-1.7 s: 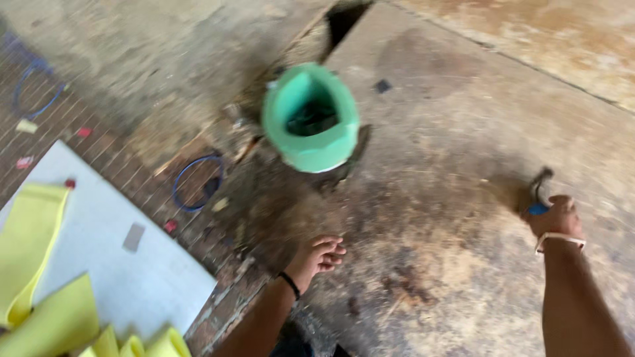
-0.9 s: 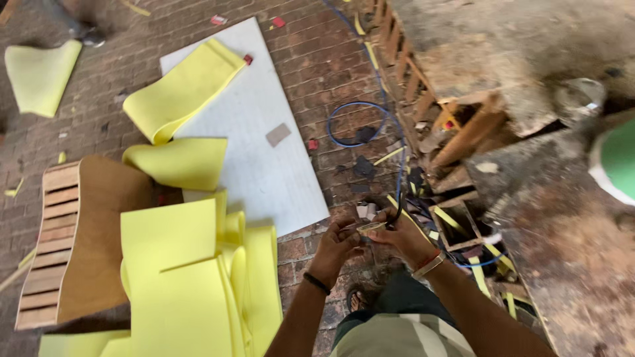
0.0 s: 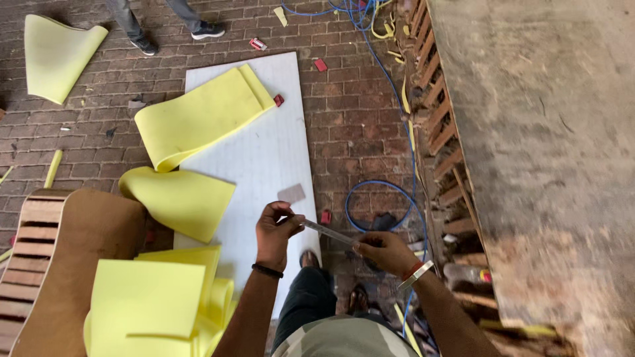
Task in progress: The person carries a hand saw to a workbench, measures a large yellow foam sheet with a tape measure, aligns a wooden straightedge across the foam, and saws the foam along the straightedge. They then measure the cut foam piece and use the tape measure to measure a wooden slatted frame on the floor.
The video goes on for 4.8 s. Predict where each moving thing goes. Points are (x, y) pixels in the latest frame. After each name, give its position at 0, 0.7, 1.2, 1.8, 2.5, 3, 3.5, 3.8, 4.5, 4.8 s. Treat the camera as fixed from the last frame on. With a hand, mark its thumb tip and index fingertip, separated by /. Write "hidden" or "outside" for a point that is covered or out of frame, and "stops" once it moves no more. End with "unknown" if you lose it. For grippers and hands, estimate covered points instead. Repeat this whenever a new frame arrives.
tape measure: (365, 246) (345, 80) outside outside outside outside outside outside outside outside
left hand: (300, 219)/(289, 208) (274, 44)/(271, 41) outside outside outside outside outside outside outside outside
right hand: (359, 246)/(360, 248) (341, 85)/(342, 87) outside outside outside outside outside outside outside outside

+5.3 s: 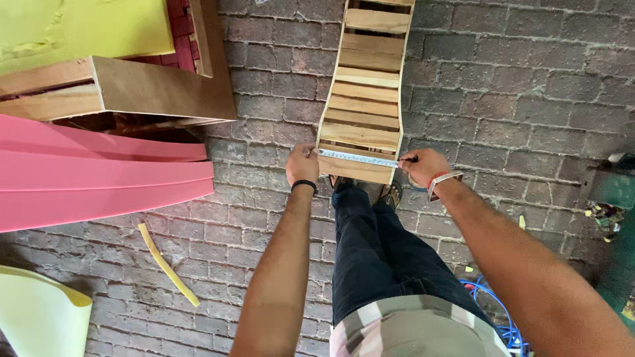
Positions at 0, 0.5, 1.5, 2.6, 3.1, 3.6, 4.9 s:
left hand: (315, 149)/(311, 144) (317, 152)/(314, 135) (336, 155)/(317, 127) (354, 157)/(319, 127) (354, 158)/(319, 127) (353, 155)/(320, 122) (348, 152)/(315, 121)
right hand: (398, 163)/(399, 161) (392, 161)/(401, 163) (379, 162)/(400, 169) (389, 161)/(401, 168) (392, 162)/(402, 170) (403, 164)/(408, 168) (395, 158)/(395, 163)

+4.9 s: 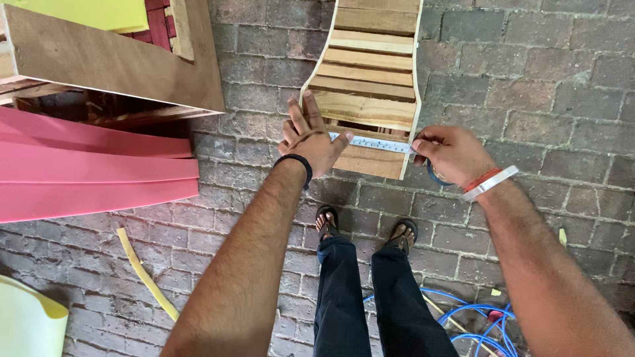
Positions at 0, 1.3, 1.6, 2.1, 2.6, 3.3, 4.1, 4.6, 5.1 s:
tape measure: (432, 161) (424, 161) (422, 161) (420, 162) (425, 179) (425, 179) (430, 176) (434, 175) (438, 178)
left hand: (349, 135)/(307, 93) (353, 138)/(309, 95) (354, 139)/(310, 95) (321, 140)/(291, 119) (301, 142)/(297, 142) (329, 111)/(307, 100) (324, 104)/(303, 98) (324, 105)/(305, 101) (324, 107)/(306, 104)
right hand: (415, 142)/(414, 150) (389, 144)/(420, 172) (389, 144)/(422, 172) (391, 141)/(421, 169) (393, 159)/(422, 183) (391, 158)/(419, 181) (403, 164)/(424, 181) (409, 161)/(418, 172) (414, 163)/(414, 169)

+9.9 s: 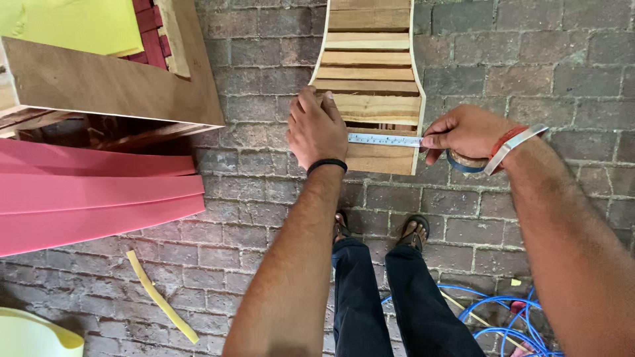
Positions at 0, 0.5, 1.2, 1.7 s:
tape measure: (456, 155) (472, 163) (463, 168) (434, 170)
left hand: (327, 93)/(311, 94) (325, 101)/(310, 97) (330, 105)/(314, 103) (335, 107)/(313, 104)
right hand: (425, 144)/(423, 148) (439, 147)/(442, 157) (431, 154)/(446, 158) (404, 160)/(429, 162)

